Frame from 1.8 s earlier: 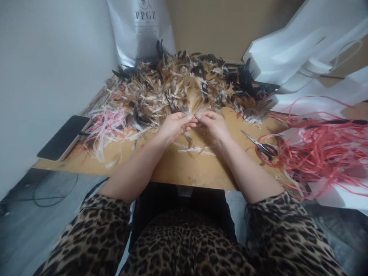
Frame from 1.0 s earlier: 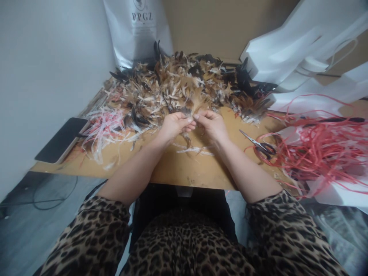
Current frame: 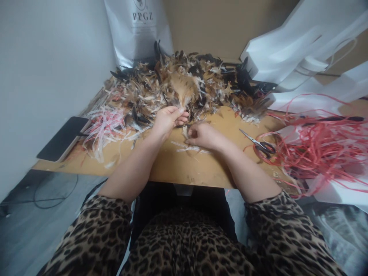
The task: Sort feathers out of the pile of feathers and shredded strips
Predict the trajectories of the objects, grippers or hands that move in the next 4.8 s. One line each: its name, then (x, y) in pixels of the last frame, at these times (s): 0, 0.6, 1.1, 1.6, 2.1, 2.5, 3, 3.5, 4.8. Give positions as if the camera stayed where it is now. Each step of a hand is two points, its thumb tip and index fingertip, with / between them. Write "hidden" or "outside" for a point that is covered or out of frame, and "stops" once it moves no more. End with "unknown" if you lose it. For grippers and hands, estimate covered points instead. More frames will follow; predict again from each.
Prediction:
bunch of brown feathers: (185, 90) (192, 98) (193, 102) (191, 101) (192, 100) (192, 100) (194, 102) (192, 99) (194, 101)
small gray-brown feather: (186, 134) (203, 118) (202, 120) (198, 114) (198, 111) (198, 112) (201, 111) hidden hidden
left hand: (186, 108)/(184, 111) (194, 120)/(190, 122) (193, 122)/(194, 124) (191, 119)/(193, 120) (191, 119)/(193, 120) (191, 120)/(193, 121) stops
right hand: (188, 141)/(192, 139) (207, 125)/(208, 123) (208, 120)/(209, 118) (202, 116)/(200, 113) (195, 117)/(197, 118) (199, 113)/(204, 117) (198, 113)/(203, 117) (193, 115)/(198, 119) (192, 131)/(197, 133)

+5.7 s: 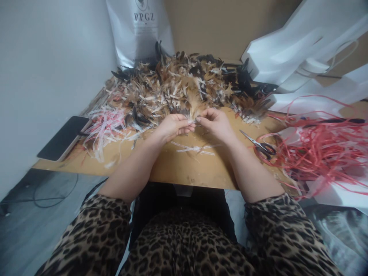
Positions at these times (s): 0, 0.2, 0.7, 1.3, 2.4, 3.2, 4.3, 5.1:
bunch of brown feathers: (194, 101) (195, 101) (193, 98) (191, 96) (181, 93) (190, 98) (194, 99) (178, 90)
left hand: (194, 121)/(193, 123) (194, 122)/(193, 125) (194, 119)/(193, 121) (193, 118)/(193, 121) (185, 108)/(185, 111) (193, 118)/(193, 121) (195, 121)/(194, 125) (184, 105)/(182, 110)
right hand: (195, 119)/(200, 120) (194, 119)/(199, 120) (195, 113)/(198, 116) (192, 117)/(195, 114) (191, 132)/(190, 132) (195, 116)/(197, 117) (194, 116)/(197, 119) (199, 126)/(198, 128)

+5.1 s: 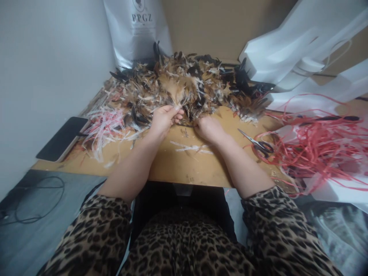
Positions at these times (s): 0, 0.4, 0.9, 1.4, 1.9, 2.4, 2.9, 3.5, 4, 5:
bunch of brown feathers: (176, 90) (176, 89) (175, 90) (174, 97) (176, 90) (179, 92) (180, 93) (186, 98) stops
small dark feather: hidden (197, 125) (200, 118) (161, 94) hidden hidden hidden hidden hidden hidden
left hand: (182, 104)/(181, 110) (182, 105)/(180, 111) (180, 105)/(179, 110) (182, 107)/(180, 112) (182, 108)/(181, 112) (184, 108)/(182, 113) (186, 109)/(183, 114) (189, 118)/(191, 119) (190, 118)/(191, 119) (188, 116)/(188, 118)
right hand: (198, 125)/(196, 128) (201, 128)/(200, 130) (205, 123)/(204, 122) (165, 98)/(166, 95) (198, 107)/(198, 109) (211, 120)/(206, 118) (208, 121)/(208, 122) (190, 114)/(193, 114) stops

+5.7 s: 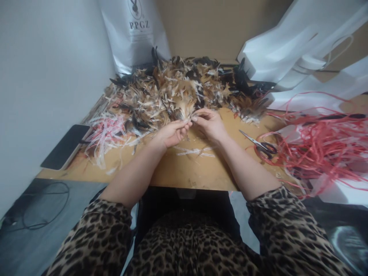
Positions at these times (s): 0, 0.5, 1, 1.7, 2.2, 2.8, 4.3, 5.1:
bunch of brown feathers: (186, 103) (186, 103) (188, 103) (181, 99) (183, 101) (187, 102) (186, 97) (181, 97)
left hand: (188, 123)/(189, 122) (190, 123)/(190, 124) (192, 123)/(192, 127) (187, 117)/(188, 118) (190, 120)/(190, 121) (191, 124)/(191, 127) (189, 117)/(188, 120) (186, 115)/(186, 118)
right hand: (191, 118)/(194, 116) (193, 118)/(193, 117) (190, 118)/(196, 121) (188, 122)/(192, 121) (190, 123)/(194, 123) (190, 123)/(192, 122) (206, 114)/(207, 114) (201, 121)/(200, 122)

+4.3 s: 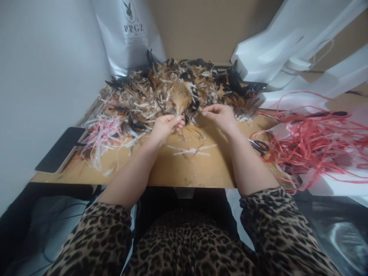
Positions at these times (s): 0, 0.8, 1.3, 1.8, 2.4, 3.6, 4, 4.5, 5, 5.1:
bunch of brown feathers: (180, 98) (175, 99) (181, 98) (185, 108) (185, 110) (177, 102) (178, 104) (181, 104) (180, 103) (177, 101)
thin brown feather with white quill: hidden (194, 120) (191, 128) (189, 125) (190, 122) hidden hidden hidden hidden hidden
left hand: (183, 117)/(183, 121) (181, 115)/(181, 118) (184, 118)/(184, 123) (185, 125)/(185, 131) (187, 127)/(185, 133) (183, 118)/(183, 121) (185, 120)/(185, 123) (187, 121)/(186, 127) (186, 120)/(185, 125) (184, 118)/(184, 123)
right hand: (200, 115)/(201, 114) (196, 121)/(195, 122) (189, 127)/(190, 127) (189, 125)/(191, 126) (189, 125)/(192, 126) (193, 115)/(195, 115) (184, 117)/(186, 117) (184, 117)/(188, 119) (189, 117)/(190, 119) (197, 119)/(197, 121)

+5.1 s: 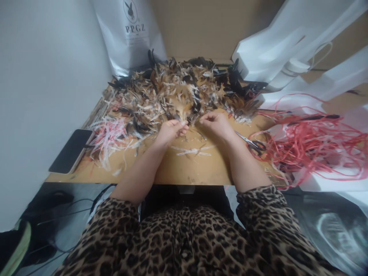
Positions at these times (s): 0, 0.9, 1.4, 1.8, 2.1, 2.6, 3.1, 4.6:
small pale fluffy feather: hidden hidden hidden (199, 116) (194, 119) (193, 120) (191, 130) hidden
right hand: (199, 122)/(200, 124) (203, 127)/(204, 128) (197, 123)/(193, 122) (198, 119)/(200, 119) (197, 120)/(198, 120) (196, 121)/(198, 119) (191, 131)/(193, 129) (188, 120)/(190, 123)

